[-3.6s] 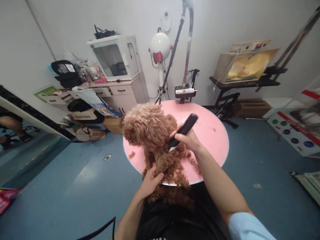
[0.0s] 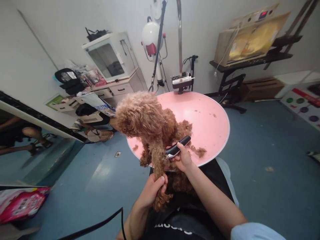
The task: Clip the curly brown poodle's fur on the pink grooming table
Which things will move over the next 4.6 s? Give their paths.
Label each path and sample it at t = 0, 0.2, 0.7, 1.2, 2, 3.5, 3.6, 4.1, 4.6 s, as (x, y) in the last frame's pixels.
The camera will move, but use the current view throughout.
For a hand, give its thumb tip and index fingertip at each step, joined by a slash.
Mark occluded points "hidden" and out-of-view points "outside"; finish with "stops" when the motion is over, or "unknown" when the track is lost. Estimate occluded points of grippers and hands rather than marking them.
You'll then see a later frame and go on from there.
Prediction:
black and white electric clipper: hidden (185, 139) (179, 142) (177, 143) (169, 152) (148, 136) (148, 136) (148, 126) (152, 128)
curly brown poodle: (153, 130) (152, 129) (151, 129) (149, 128) (148, 127) (159, 121) (159, 121) (160, 125) (161, 123)
left hand: (165, 175)/(166, 182) (164, 175)/(164, 183) (162, 176)/(163, 183) (160, 176)/(161, 187) (157, 179)/(159, 193) (171, 169)/(172, 157) (172, 168)/(172, 157) (175, 168)/(175, 157) (176, 168)/(179, 166)

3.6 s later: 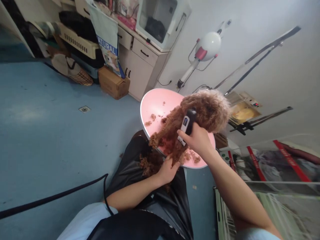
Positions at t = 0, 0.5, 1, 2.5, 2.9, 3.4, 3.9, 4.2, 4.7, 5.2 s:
black and white electric clipper: (186, 127) (193, 121) (191, 123) (198, 138) (198, 143) (208, 158) (188, 156) (209, 158) (215, 136) (211, 139)
curly brown poodle: (191, 121) (189, 124) (190, 122) (189, 118) (188, 116) (183, 116) (178, 114) (178, 116) (178, 116) (185, 114)
clump of clipped brown fur: hidden hidden hidden hidden hidden hidden (181, 159) (142, 150) (145, 146) hidden
left hand: (179, 161)/(182, 153) (181, 162)/(183, 154) (180, 163)/(180, 162) (181, 165)/(179, 163) (181, 166)/(181, 164) (174, 150)/(172, 157) (183, 158)/(186, 144) (133, 149)/(135, 144) (193, 136)/(189, 137) (192, 137)/(187, 144)
right hand: (180, 130)/(187, 127) (182, 126)/(192, 125) (181, 129)/(191, 127) (187, 142)/(189, 144) (188, 148)/(187, 147) (202, 157)/(201, 151) (190, 149)/(183, 154) (211, 153)/(204, 153) (210, 133)/(210, 132) (204, 134)/(208, 132)

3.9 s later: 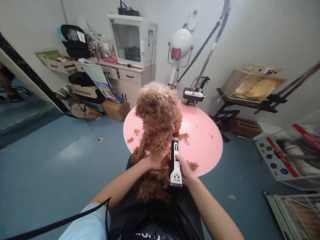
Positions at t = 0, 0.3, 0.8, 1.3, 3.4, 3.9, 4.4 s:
black and white electric clipper: (175, 163) (208, 160) (202, 131) (194, 136) (179, 117) (176, 110) (172, 114)
curly brown poodle: (159, 120) (159, 122) (158, 122) (158, 119) (154, 125) (157, 124) (157, 124)
clump of clipped brown fur: (158, 171) (121, 169) (110, 164) stops
left hand: (172, 167)/(175, 149) (120, 168)/(125, 163) (172, 140)/(170, 141) (155, 143)/(155, 152) (152, 112)/(148, 106) (153, 108)/(150, 103) (149, 108)/(151, 103)
right hand: (176, 155)/(170, 162) (208, 152)/(201, 154) (193, 130)/(196, 128) (182, 134)/(187, 130) (173, 123)/(174, 122) (171, 115)/(177, 117) (169, 120)/(171, 118)

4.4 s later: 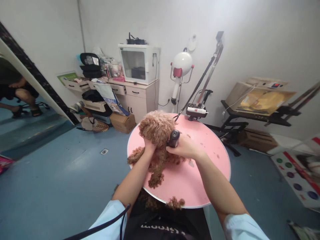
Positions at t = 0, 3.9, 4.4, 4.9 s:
black and white electric clipper: (173, 140) (163, 150) (164, 161) (179, 159)
curly brown poodle: (159, 142) hidden (167, 134) (167, 135)
right hand: (169, 146)/(172, 144) (160, 152)/(162, 144) (161, 160)/(162, 152) (168, 155)/(172, 145)

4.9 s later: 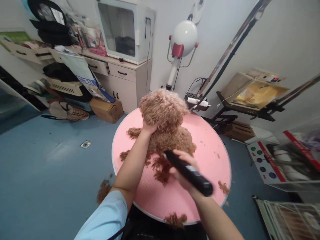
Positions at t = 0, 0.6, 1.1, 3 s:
black and white electric clipper: (187, 172) (190, 165) (161, 165) (221, 165)
curly brown poodle: (165, 132) (163, 130) (165, 131) (178, 124)
left hand: (163, 115)/(158, 109) (161, 113)/(157, 107) (161, 114)/(157, 108) (181, 122)/(175, 118)
right hand: (170, 164)/(176, 152) (173, 163)/(183, 155) (162, 164)/(159, 157) (195, 156)/(202, 146)

